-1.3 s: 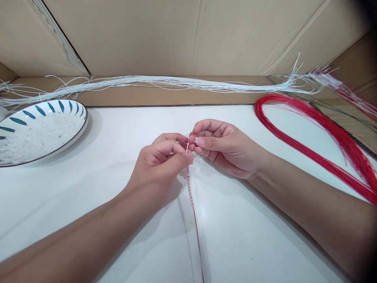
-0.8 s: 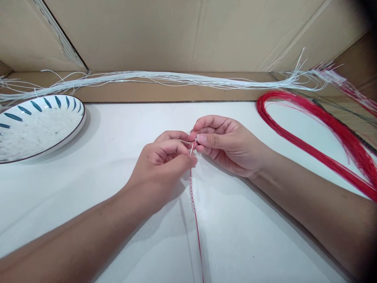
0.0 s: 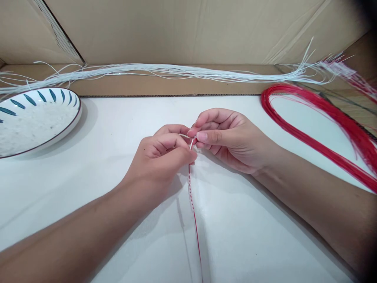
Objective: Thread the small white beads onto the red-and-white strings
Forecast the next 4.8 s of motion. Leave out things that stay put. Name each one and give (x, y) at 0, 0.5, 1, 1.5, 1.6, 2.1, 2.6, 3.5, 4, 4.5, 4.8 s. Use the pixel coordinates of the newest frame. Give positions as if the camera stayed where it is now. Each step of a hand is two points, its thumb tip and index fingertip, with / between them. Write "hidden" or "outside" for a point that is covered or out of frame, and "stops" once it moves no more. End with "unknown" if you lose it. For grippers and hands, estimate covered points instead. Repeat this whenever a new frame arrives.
red-and-white beaded string: (190, 193) (191, 193) (191, 193) (190, 193) (190, 193) (188, 192) (192, 190) (199, 181) (197, 177) (200, 182) (196, 180)
left hand: (197, 153)/(201, 164) (197, 151)/(197, 166) (198, 152)/(197, 167) (196, 152)/(196, 167) (196, 153)/(196, 168) (196, 149)/(194, 167) (196, 143)/(199, 160) (202, 142)/(207, 150) (200, 147)/(203, 159) (202, 137)/(204, 152) (202, 151)/(200, 157)
right hand: (195, 136)/(200, 125) (194, 139)/(199, 128) (194, 138)/(200, 127) (194, 138)/(196, 131) (194, 138)/(196, 131) (193, 137)/(197, 133) (192, 135)/(199, 123) (195, 132)/(198, 119) (193, 143)/(191, 124) (194, 134)/(198, 139) (195, 133)/(200, 139)

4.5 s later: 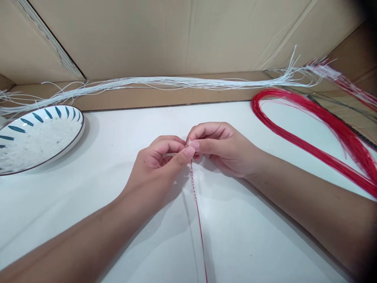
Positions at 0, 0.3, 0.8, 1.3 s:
red-and-white beaded string: (194, 188) (190, 187) (190, 184) (176, 174)
left hand: (195, 147)/(197, 160) (196, 159)/(194, 165) (193, 150)/(193, 160) (173, 142)/(174, 150)
right hand: (186, 145)/(191, 149) (187, 144)/(193, 149) (185, 144)/(190, 149) (185, 148)/(181, 148)

